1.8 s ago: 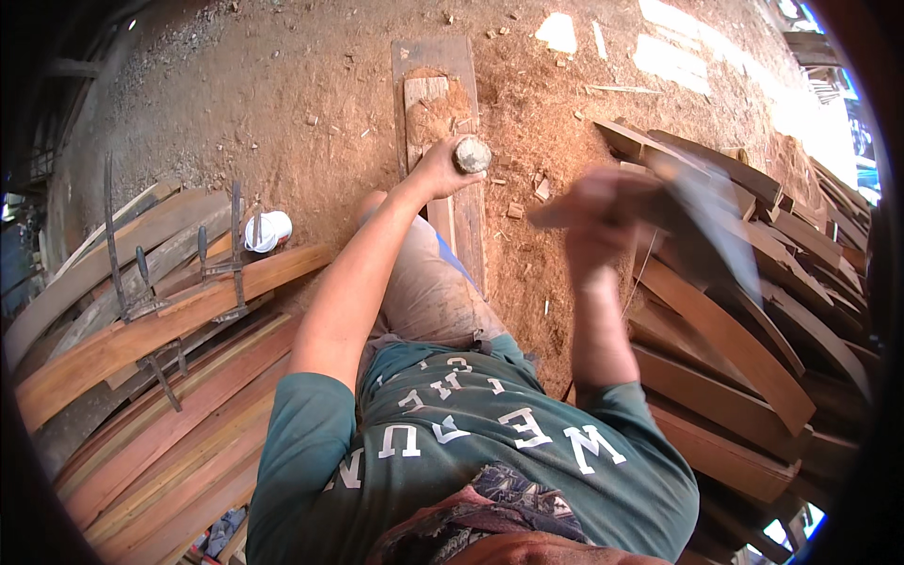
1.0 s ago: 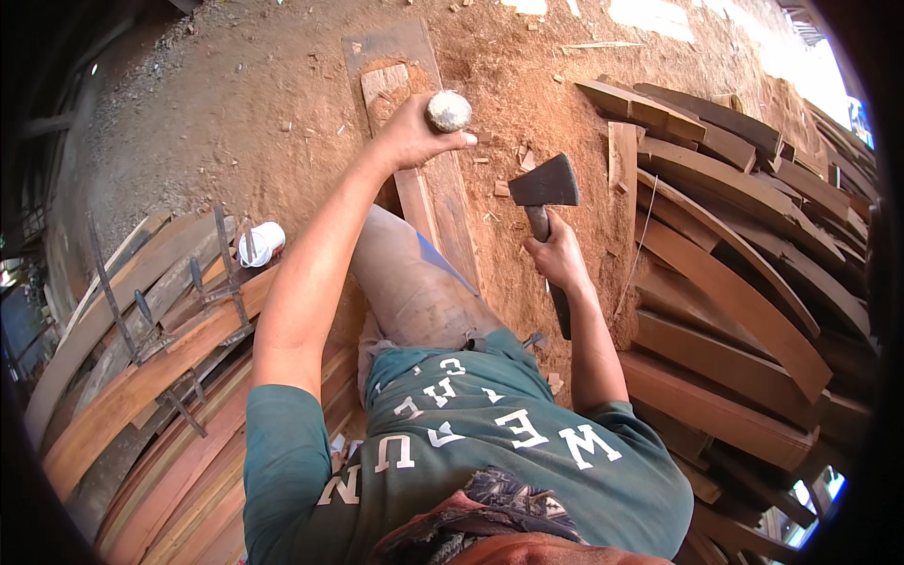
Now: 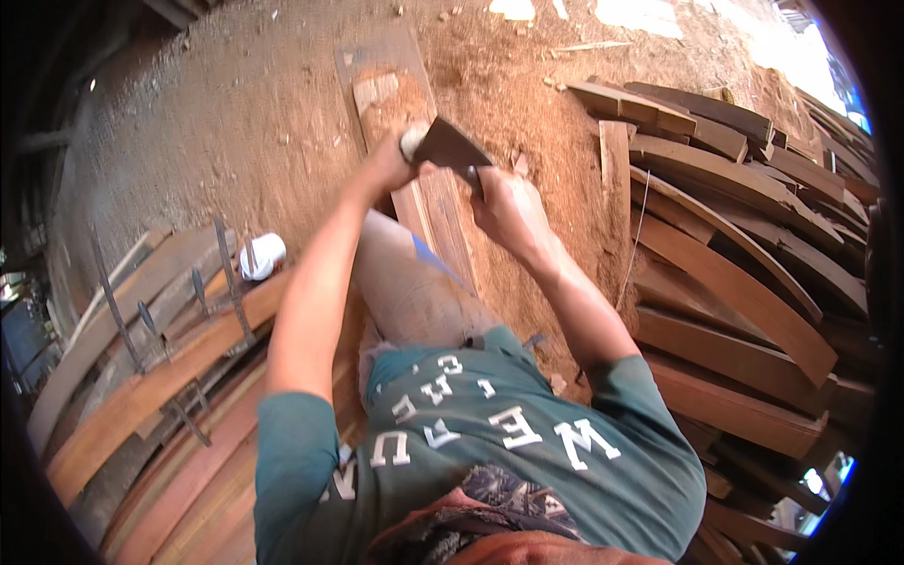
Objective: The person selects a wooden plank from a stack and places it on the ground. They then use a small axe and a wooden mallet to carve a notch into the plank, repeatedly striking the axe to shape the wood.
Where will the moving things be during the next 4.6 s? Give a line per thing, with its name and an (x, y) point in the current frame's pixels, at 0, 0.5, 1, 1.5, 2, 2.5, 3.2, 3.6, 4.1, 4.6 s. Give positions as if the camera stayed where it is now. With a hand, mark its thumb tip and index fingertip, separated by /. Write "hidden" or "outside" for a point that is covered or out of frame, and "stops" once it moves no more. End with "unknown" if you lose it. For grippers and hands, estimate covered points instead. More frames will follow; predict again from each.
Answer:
small axe with wooden handle: (469, 164) (475, 164) (528, 161) (524, 141) (458, 171) (462, 180) (395, 321) (316, 367) (308, 393) (284, 373)
narrow chisel with wooden handle: (411, 144) (398, 128) (426, 134) (426, 140) (411, 148) (415, 159) (342, 318) (275, 396) (291, 408) (269, 372)
notched reddish wooden plank: (427, 215) (427, 215) (427, 215) (427, 215) (427, 215) (427, 215) (427, 215) (419, 202) (439, 215) (424, 271)
left hand: (440, 175)/(431, 143) (430, 143)/(418, 129) (452, 160)/(438, 135) (448, 164)/(425, 132) (439, 178)/(431, 150) (435, 164)/(432, 145) (384, 333)/(356, 323) (297, 388)/(286, 377) (302, 400)/(297, 400) (282, 376)/(274, 368)
right hand: (476, 182)/(480, 179) (482, 187)/(486, 182) (515, 186)/(523, 167) (501, 171)/(504, 156) (470, 186)/(472, 175) (478, 187)/(477, 177) (422, 348)/(409, 319) (419, 231)/(453, 204) (424, 231)/(470, 203) (421, 293)/(472, 266)

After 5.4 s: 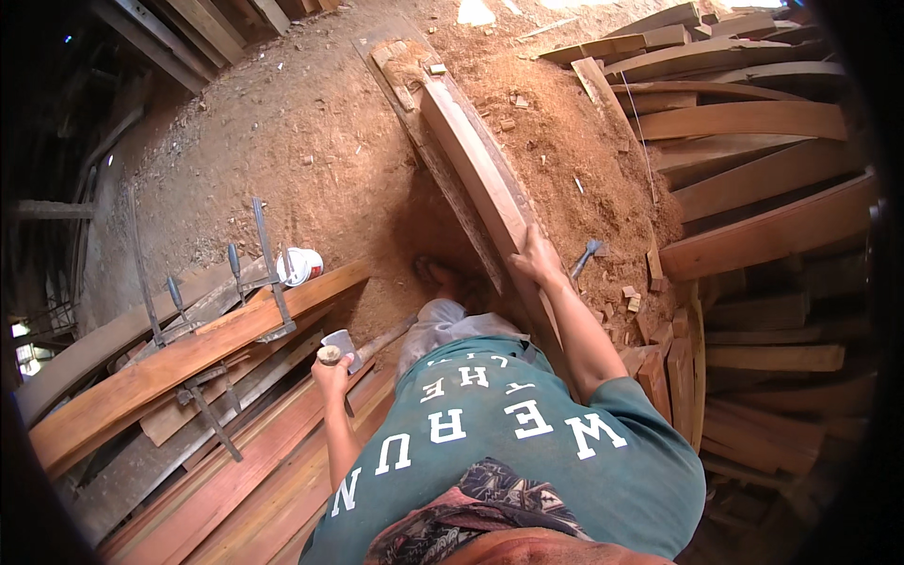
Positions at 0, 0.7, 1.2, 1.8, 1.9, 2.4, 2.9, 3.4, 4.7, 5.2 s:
small axe with wooden handle: (357, 350) (362, 327) (334, 295) (328, 262) (331, 267) (374, 151) (453, 119) (569, 127) (567, 81) (580, 69)
narrow chisel with wooden handle: (329, 357) (337, 325) (306, 300) (286, 278) (293, 284) (321, 316) (344, 233) (496, 107) (485, 90) (486, 94)
notched reddish wooden plank: (506, 212) (511, 245) (494, 199) (443, 111) stops
left hand: (348, 355)/(338, 349) (355, 330)/(342, 323) (323, 305)/(312, 300) (316, 276)/(299, 276) (322, 281)/(303, 282) (340, 305)/(326, 303) (369, 222)/(351, 224) (527, 111)/(524, 99) (508, 78)/(507, 77) (510, 87)/(510, 81)
right hand: (516, 256)/(531, 234) (506, 302)/(530, 257) (502, 279)/(522, 233) (359, 288)/(344, 266) (360, 298)/(347, 287) (353, 167)/(356, 164) (424, 119)/(431, 121) (542, 134)/(543, 134) (551, 86)/(558, 87) (556, 69)/(563, 74)

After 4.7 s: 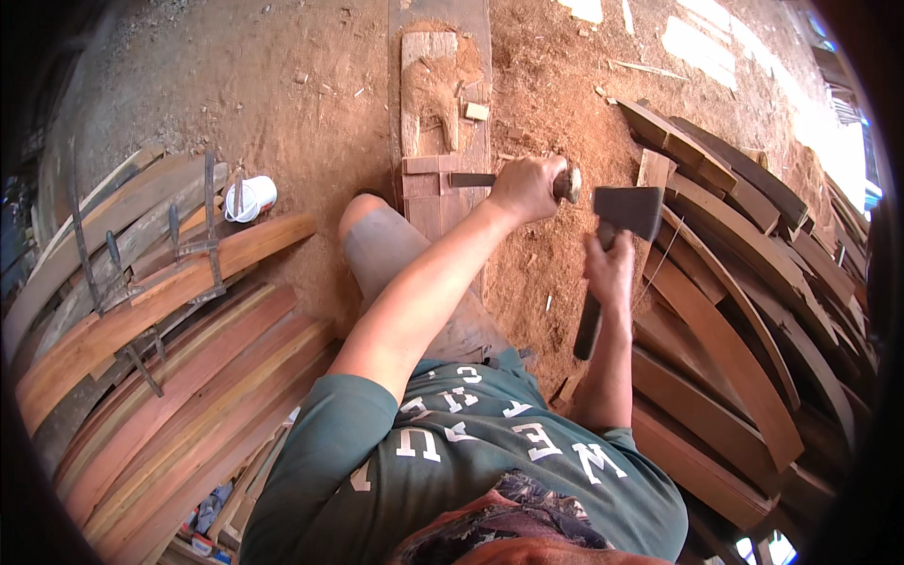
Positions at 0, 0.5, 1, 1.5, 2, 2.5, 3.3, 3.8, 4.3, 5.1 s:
small axe with wooden handle: (612, 243) (638, 240) (586, 228) (572, 235) (629, 247) (625, 227) (580, 218) (576, 216) (599, 232) (548, 297)
narrow chisel with wooden handle: (514, 181) (514, 181) (506, 184) (482, 190) (517, 198) (517, 188) (492, 189) (474, 189) (487, 186) (524, 317)
left hand: (552, 184)/(552, 182) (547, 189)/(553, 183) (540, 194)/(541, 188) (532, 193)/(529, 192) (552, 202)/(561, 200) (559, 192)/(567, 178) (531, 197)/(535, 192) (512, 195)/(515, 188) (528, 193)/(531, 191) (501, 311)/(544, 291)
right hand: (590, 236)/(597, 236) (613, 217)/(616, 226) (567, 228)/(574, 232) (561, 233)/(566, 233) (606, 239)/(609, 245) (602, 225)/(609, 222) (566, 221)/(574, 226) (555, 223)/(566, 221) (574, 230)/(577, 234) (526, 290)/(527, 279)

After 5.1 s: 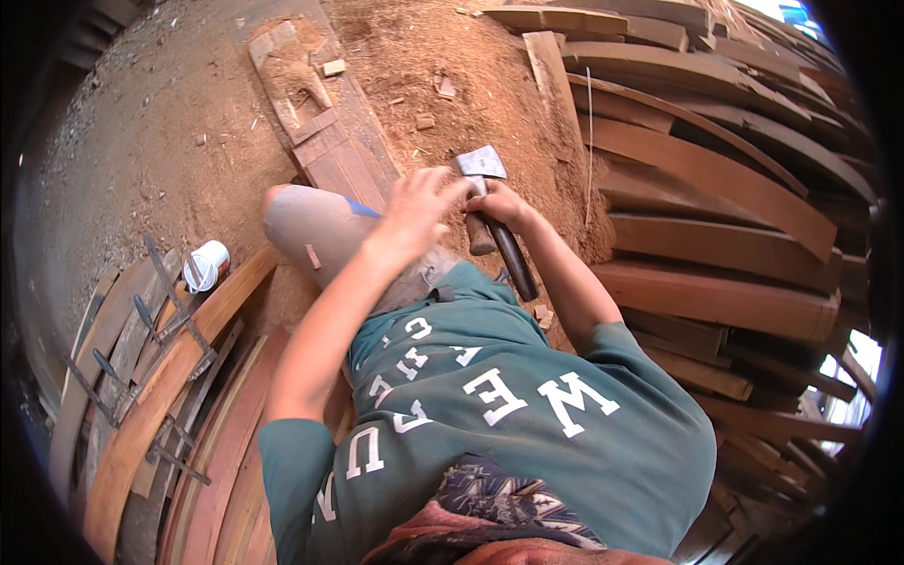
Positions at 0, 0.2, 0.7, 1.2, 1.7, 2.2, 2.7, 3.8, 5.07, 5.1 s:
small axe with wooden handle: (492, 198) (496, 209) (496, 261) (505, 232) (517, 188) (480, 148) (466, 138) (446, 187) (402, 245) (402, 245)
narrow chisel with wooden handle: (476, 226) (448, 210) stops
wide chisel with wooden handle: hidden (505, 275) (509, 265) (513, 254) (518, 242) (477, 233) (221, 178) (278, 156) (267, 147) (269, 145)
left hand: (441, 224)/(468, 181) (347, 227)/(346, 188) (287, 297)/(270, 270) (332, 274)/(306, 246) (336, 268)/(331, 241) (487, 221)/(516, 195) (304, 124)/(285, 105) (308, 136)/(294, 143) (319, 126)/(307, 133) (320, 126)/(308, 132)
right hand: (465, 200)/(464, 192) (487, 231)/(492, 218) (478, 280)/(484, 272) (496, 259)/(498, 255) (509, 204)/(510, 202) (476, 149)/(453, 135) (446, 172)/(451, 148) (432, 217)/(432, 203) (418, 279)/(408, 258) (418, 279)/(407, 258)

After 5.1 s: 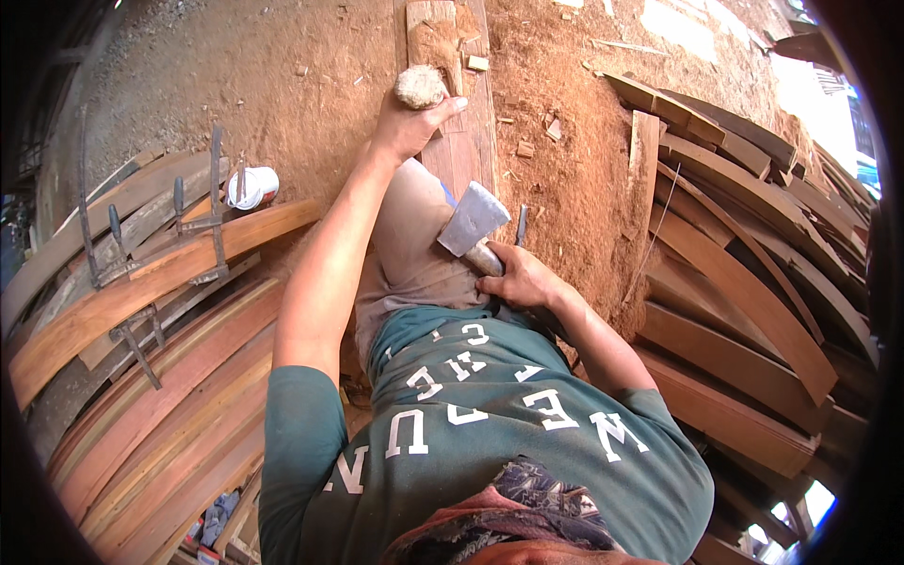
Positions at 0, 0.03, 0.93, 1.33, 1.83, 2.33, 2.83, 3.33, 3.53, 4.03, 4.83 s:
small axe with wooden handle: (480, 247) (480, 248) (589, 167) (602, 152) (654, 111) (514, 54) (492, 217) (789, 314) (475, 170) (566, 134) (522, 164)
wide chisel with wooden handle: (421, 96) (423, 96) (425, 90) (424, 88) (424, 91) (430, 91) (440, 181) (467, 149) (437, 162) (466, 147) (458, 143)
left hand: (464, 105)/(449, 105) (465, 106)/(450, 105) (460, 93)/(449, 92) (457, 92)/(448, 91) (460, 96)/(452, 93) (462, 103)/(456, 96) (478, 193)/(460, 179) (490, 164)/(481, 140) (478, 158)/(472, 124) (481, 148)/(475, 133) (483, 146)/(469, 114)
right hand: (482, 284)/(478, 262) (482, 284)/(478, 261) (557, 200)/(567, 188) (561, 191)/(573, 168) (590, 147)/(614, 87) (494, 94)/(505, 78) (485, 243)/(489, 224) (660, 189)/(657, 167) (482, 191)/(491, 188) (537, 188)/(539, 174) (511, 212)/(528, 174)

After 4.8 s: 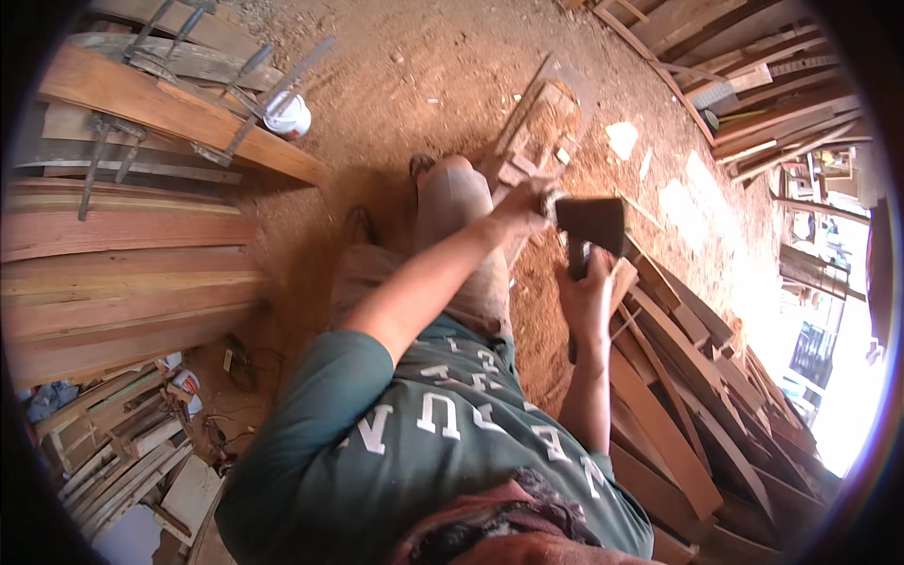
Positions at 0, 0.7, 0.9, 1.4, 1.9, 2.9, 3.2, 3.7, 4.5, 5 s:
small axe with wooden handle: (583, 244) (690, 260) (759, 400) (593, 265) (555, 270) (563, 266) (569, 260) (589, 258) (586, 205) (651, 295)
wide chisel with wooden handle: (537, 203) (545, 206) (544, 207) (539, 208) (544, 145) (546, 156) (559, 171) (551, 157) (543, 187) (535, 222)
left hand: (553, 217)/(558, 190) (559, 223)/(561, 206) (549, 221)/(556, 207) (547, 227)/(555, 210) (566, 164)/(554, 157) (561, 180)/(552, 171) (568, 197)/(560, 186) (563, 186)/(556, 173) (564, 203)/(567, 192) (551, 242)/(548, 228)
right hand: (560, 271)/(579, 253) (636, 260)/(645, 262) (709, 289)/(705, 285) (564, 255)/(566, 252) (539, 290)/(548, 278) (544, 286)/(552, 278) (548, 279)/(559, 266) (566, 276)/(573, 265) (580, 229)/(587, 224) (598, 279)/(608, 275)

